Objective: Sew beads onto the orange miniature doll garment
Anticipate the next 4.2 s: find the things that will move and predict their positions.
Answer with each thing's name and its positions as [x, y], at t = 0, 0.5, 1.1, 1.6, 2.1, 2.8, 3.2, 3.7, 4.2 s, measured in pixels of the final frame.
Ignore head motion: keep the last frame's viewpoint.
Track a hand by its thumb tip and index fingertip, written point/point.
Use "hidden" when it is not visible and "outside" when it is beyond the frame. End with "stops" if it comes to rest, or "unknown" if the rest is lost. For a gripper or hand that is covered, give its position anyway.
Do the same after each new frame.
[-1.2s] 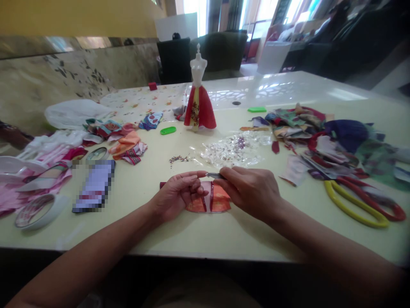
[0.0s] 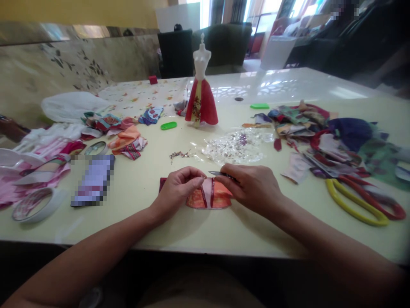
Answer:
small black thread snips: [221, 175] [223, 183] [221, 186] [220, 186] [222, 183] [226, 186] [231, 177] [232, 193] [233, 188]
left hand: [204, 178]/[205, 179] [202, 183]/[206, 182] [203, 189]/[213, 188] [204, 195]/[219, 195] [209, 198]/[217, 200] [207, 199]/[214, 203] [206, 197]/[215, 195] [202, 193]/[212, 192] [206, 208]/[218, 212]
right hand: [218, 176]/[228, 180] [225, 185]/[235, 187] [223, 186]/[232, 188] [226, 185]/[231, 189] [227, 183]/[233, 184] [227, 188]/[235, 189] [230, 180]/[241, 181] [231, 197]/[245, 198] [231, 191]/[244, 192]

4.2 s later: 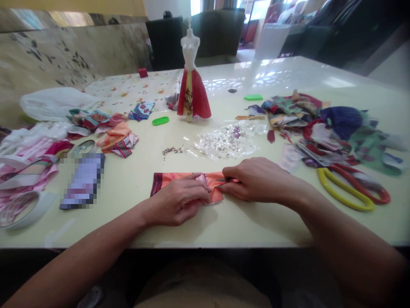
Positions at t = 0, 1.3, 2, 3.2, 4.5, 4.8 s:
small black thread snips: [225, 182] [230, 193] [230, 193] [230, 168] [212, 174] [212, 174]
left hand: [199, 204]/[210, 207] [200, 193]/[208, 193] [196, 180]/[201, 180] [199, 181]/[203, 178] [196, 175]/[199, 175] [195, 174]/[198, 175]
right hand: [224, 185]/[238, 186] [228, 195]/[242, 197] [231, 196]/[243, 196] [226, 174]/[234, 173] [210, 179]/[219, 178] [209, 179]/[217, 180]

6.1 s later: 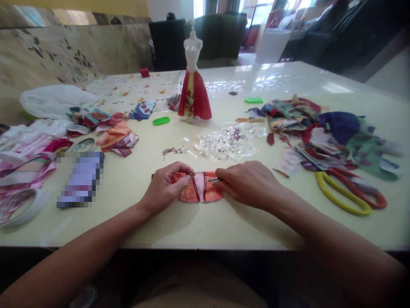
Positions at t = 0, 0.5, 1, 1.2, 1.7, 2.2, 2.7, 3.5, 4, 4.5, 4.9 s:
small black thread snips: [217, 180] [215, 182] [213, 184] [212, 184] [213, 184] [212, 185] [213, 184] [222, 193] [235, 203] [225, 169] [214, 178]
left hand: [189, 176]/[193, 176] [190, 185]/[198, 184] [192, 187]/[199, 185] [194, 194]/[206, 189] [195, 196]/[209, 190] [199, 192]/[210, 186] [198, 197]/[216, 191] [192, 181]/[199, 173] [191, 187]/[201, 178] [191, 174]/[196, 170] [189, 173]/[194, 168]
right hand: [218, 182]/[229, 183] [215, 184]/[225, 185] [214, 184]/[224, 186] [215, 184]/[222, 185] [214, 186]/[222, 186] [216, 187]/[223, 188] [216, 187]/[217, 185] [224, 196]/[233, 197] [232, 210]/[241, 207] [218, 176]/[224, 174] [210, 186]/[216, 183]

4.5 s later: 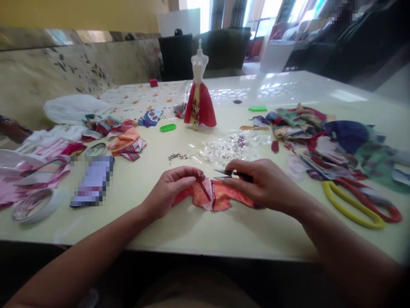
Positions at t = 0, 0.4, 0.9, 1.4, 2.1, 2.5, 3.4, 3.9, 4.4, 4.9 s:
small black thread snips: [229, 175] [219, 184] [212, 207] [211, 205] [217, 192] [217, 180] [215, 180] [216, 181] [216, 180] [222, 177]
left hand: [196, 179]/[201, 175] [195, 178]/[199, 174] [192, 174]/[197, 168] [189, 171]/[194, 166] [189, 172]/[193, 165] [199, 181]/[202, 176] [199, 186]/[205, 181] stops
right hand: [223, 181]/[229, 180] [215, 191]/[220, 189] [211, 213]/[211, 208] [209, 210]/[215, 205] [213, 199]/[213, 189] [213, 185]/[221, 184] [214, 186]/[225, 186] [213, 185]/[224, 187] [213, 184]/[222, 184] [215, 181]/[223, 184]

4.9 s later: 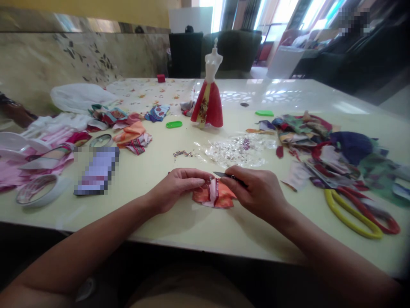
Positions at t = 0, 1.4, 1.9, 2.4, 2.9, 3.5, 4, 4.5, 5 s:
small black thread snips: [229, 176] [231, 196] stops
left hand: [207, 184]/[213, 179] [195, 194]/[207, 189] [195, 199]/[210, 199] [198, 201]/[214, 204] [198, 201]/[214, 205] [201, 200]/[214, 204] [201, 201]/[214, 205] [200, 197]/[210, 202] [201, 195]/[216, 198]
right hand: [222, 179]/[229, 184] [229, 198]/[241, 201] [230, 198]/[243, 201] [232, 197]/[242, 199] [230, 197]/[241, 201] stops

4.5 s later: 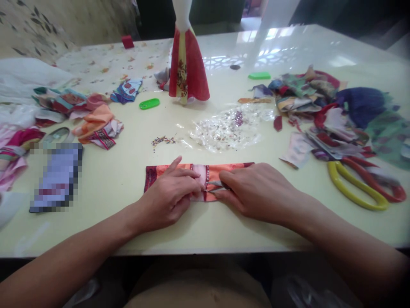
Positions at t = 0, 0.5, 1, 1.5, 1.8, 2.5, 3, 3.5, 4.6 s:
small black thread snips: [221, 186] [221, 186] [229, 185] [227, 189] [237, 188] [233, 169] [208, 172] [207, 172] [211, 174]
left hand: [185, 195]/[197, 199] [186, 192]/[203, 194] [190, 193]/[210, 191] [186, 195]/[204, 194] [185, 201]/[207, 202] [187, 180]/[195, 176] [177, 174]/[190, 166] [177, 173]/[190, 168] [178, 177]/[197, 170]
right hand: [219, 190]/[232, 190] [218, 190]/[231, 190] [227, 189]/[238, 186] [225, 193]/[239, 195] [233, 192]/[245, 190] [224, 177]/[235, 175] [203, 182]/[218, 178] [204, 180]/[220, 180] [209, 182]/[222, 182]

